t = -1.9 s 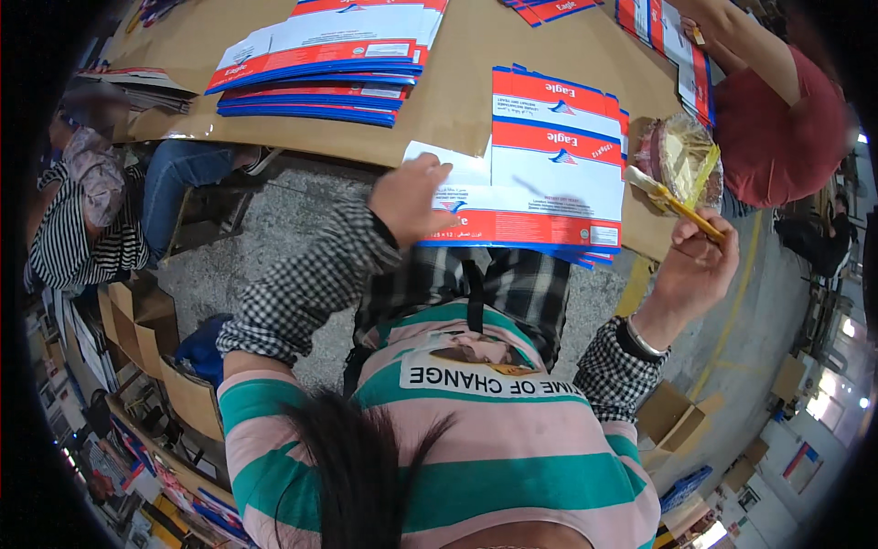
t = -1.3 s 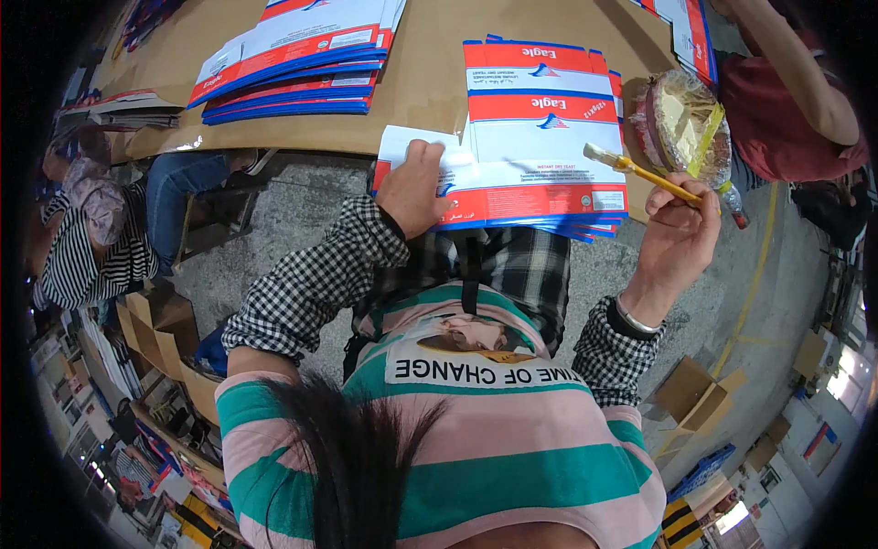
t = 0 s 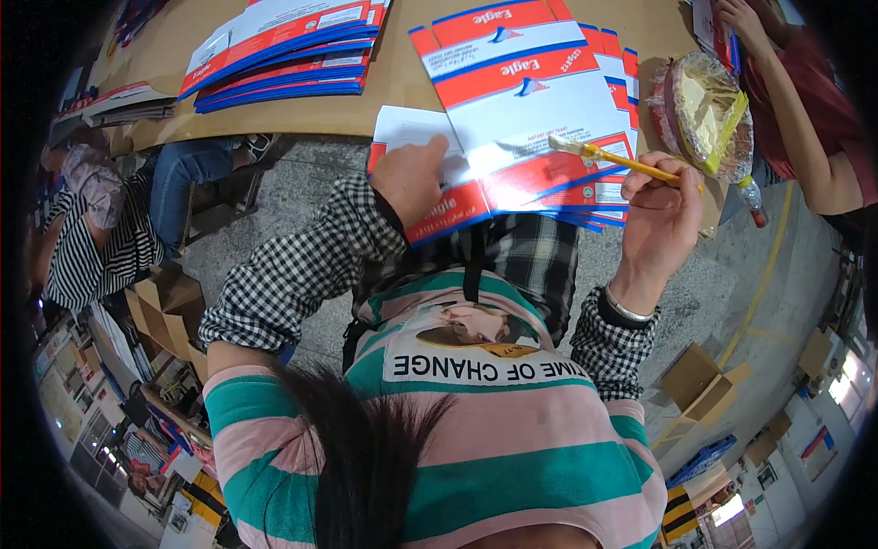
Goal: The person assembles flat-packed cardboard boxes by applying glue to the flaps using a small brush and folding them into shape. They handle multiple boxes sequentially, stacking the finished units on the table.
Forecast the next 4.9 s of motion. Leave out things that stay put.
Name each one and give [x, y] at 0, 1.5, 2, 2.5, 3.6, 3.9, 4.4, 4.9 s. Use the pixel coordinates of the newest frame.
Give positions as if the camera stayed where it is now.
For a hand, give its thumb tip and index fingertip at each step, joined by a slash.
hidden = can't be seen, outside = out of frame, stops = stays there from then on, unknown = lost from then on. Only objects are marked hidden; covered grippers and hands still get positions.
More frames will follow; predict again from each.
yellow-handled glue brush: [613, 159] [512, 142] [517, 146] [519, 151] [517, 145] [520, 145] [518, 130] [608, 136]
flat red, white and blue Eagle box: [528, 117] [533, 98] [538, 98] [541, 101] [541, 102] [543, 105] [544, 107] [549, 124]
left hand: [435, 167]/[431, 154] [426, 145]/[427, 137] [428, 145]/[429, 138] [431, 146]/[432, 139] [431, 147]/[432, 140] [430, 147]/[431, 140] [435, 143]/[433, 132] [399, 159]/[384, 168]
right hand: [694, 175]/[665, 164] [559, 130]/[536, 132] [559, 136]/[538, 137] [557, 141]/[539, 140] [554, 129]/[534, 132] [560, 126]/[539, 130] [559, 119]/[538, 122] [691, 162]/[664, 148]

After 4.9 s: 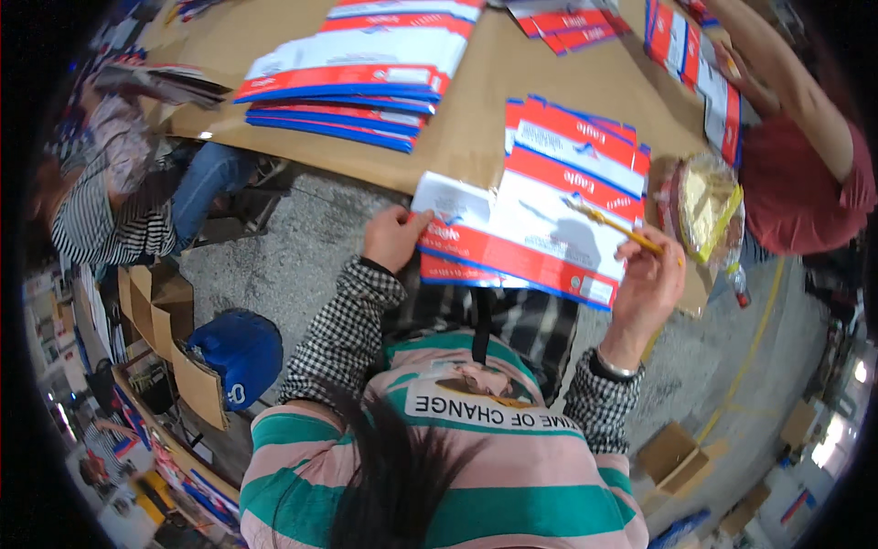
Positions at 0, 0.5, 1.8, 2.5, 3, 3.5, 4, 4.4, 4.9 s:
yellow-handled glue brush: [612, 225] [741, 264] [619, 242] [548, 242] [548, 252] [548, 255] [545, 256] [548, 251] [546, 258]
flat red, white and blue Eagle box: [565, 210] [405, 70] [388, 88] stops
flat red, white and blue Eagle box: hidden [555, 217] [563, 215] [570, 214] stops
left hand: [427, 218]/[411, 223] [257, 124]/[265, 116] [474, 261]/[464, 216] [466, 234]/[464, 227] stops
right hand: [676, 250]/[656, 238] [773, 321]/[766, 298] [680, 262]/[656, 248] [589, 238]/[572, 236] [583, 247]/[570, 245] [583, 247]/[568, 247] [578, 246]/[564, 247] stops

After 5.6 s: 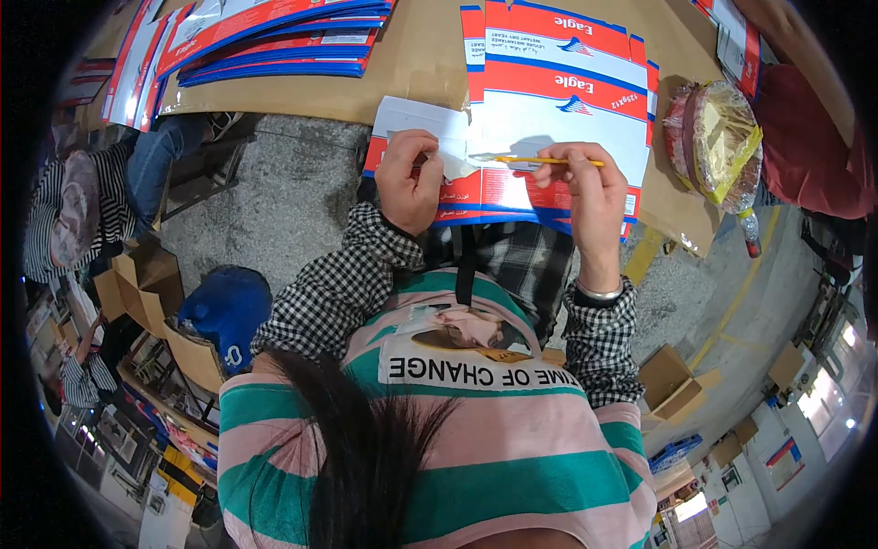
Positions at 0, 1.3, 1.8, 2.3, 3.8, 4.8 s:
yellow-handled glue brush: [535, 161] [535, 167] [604, 168] [649, 178] [776, 257] [767, 245]
flat red, white and blue Eagle box: [560, 128] [561, 130] [568, 128] [551, 139] outside outside
left hand: [435, 156]/[434, 149] [434, 157]/[433, 150] [452, 146]/[449, 126] [411, 166]/[391, 146] [201, 7]/[206, 8] [321, 20]/outside
right hand: [576, 151]/[559, 153] [574, 152]/[556, 155] [653, 168]/[633, 161] [711, 202]/[689, 189] [810, 333]/[802, 310] [807, 324]/[799, 299]

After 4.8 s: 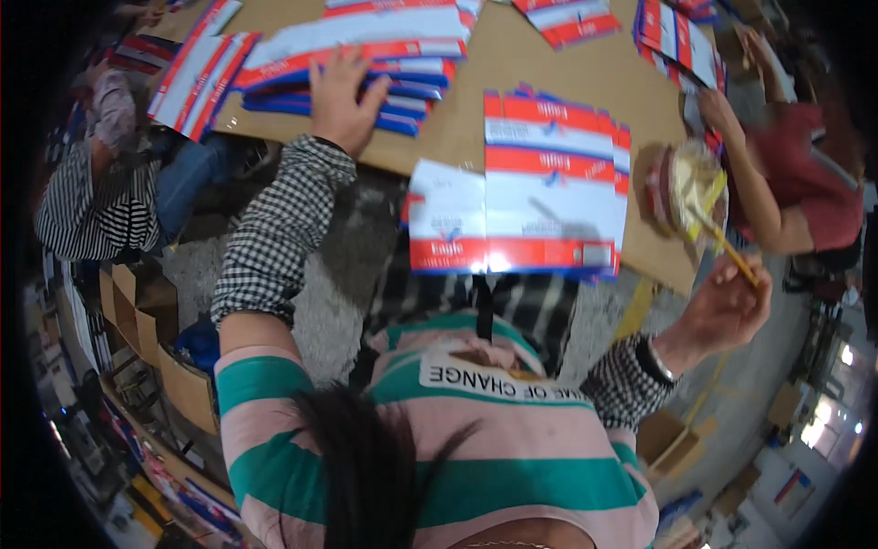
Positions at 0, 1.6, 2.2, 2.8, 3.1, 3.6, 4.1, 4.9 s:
yellow-handled glue brush: [723, 243] [554, 221] [543, 227] [536, 231] [538, 230] [531, 236] stops
flat red, white and blue Eagle box: [549, 196] [584, 206] [584, 199] [583, 190] [580, 190] [573, 190] stops
left hand: [384, 81]/[367, 59] [465, 213]/[466, 201] [448, 212]/[454, 204] stops
right hand: [771, 293]/[757, 273] [600, 214]/[584, 214] [580, 219]/[562, 218] [572, 223]/[557, 224] [573, 226]/[556, 227] [565, 234]/[551, 233] stops

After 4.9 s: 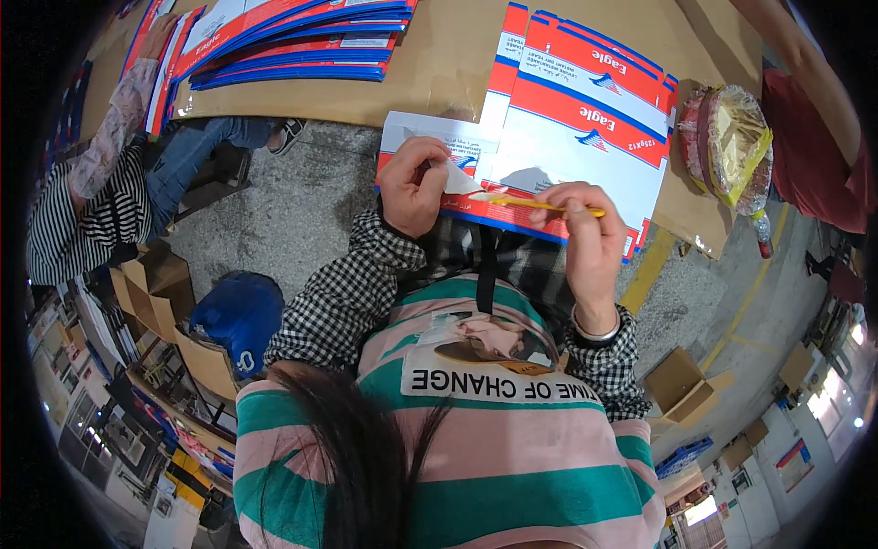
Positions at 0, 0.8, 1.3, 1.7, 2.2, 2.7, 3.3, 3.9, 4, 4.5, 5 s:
yellow-handled glue brush: [535, 205] [537, 189] [538, 195] [552, 184] [534, 247] [499, 265] [494, 236] [509, 242] [526, 235] [600, 190] [569, 174]
right hand: [573, 201]/[556, 200] [585, 177]/[564, 177] [585, 182]/[563, 185] [594, 188]/[575, 174] [572, 188]/[543, 179] [520, 204]/[489, 202] [516, 171]/[480, 164] [525, 182]/[489, 170] [540, 173]/[503, 161] [648, 150]/[622, 136] [503, 186]/[502, 177]

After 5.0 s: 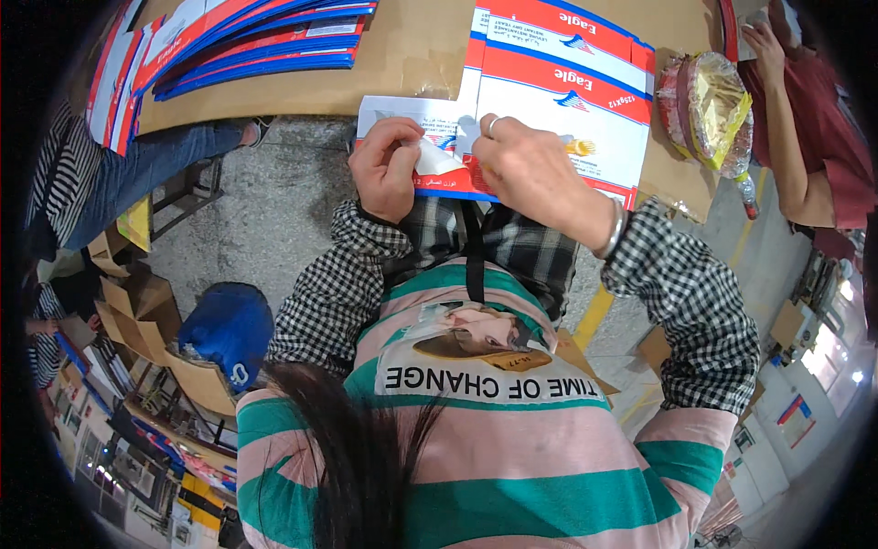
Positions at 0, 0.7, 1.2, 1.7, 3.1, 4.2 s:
yellow-handled glue brush: [556, 145] [536, 135] [628, 166] [553, 158] [676, 205] [631, 259]
flat red, white and blue Eagle box: [560, 115] [549, 115] [558, 121] [559, 117] [535, 110] [599, 139]
left hand: [410, 147]/[415, 137] [417, 145]/[421, 137] [410, 149]/[415, 139] [409, 143]/[404, 137] [381, 109]/[389, 102] [595, 205]/[589, 204]
right hand: [490, 163]/[488, 154] [476, 162]/[470, 151] [679, 97]/[633, 108] [593, 144]/[572, 146] [702, 207]/[692, 185] [623, 252]/[611, 205]

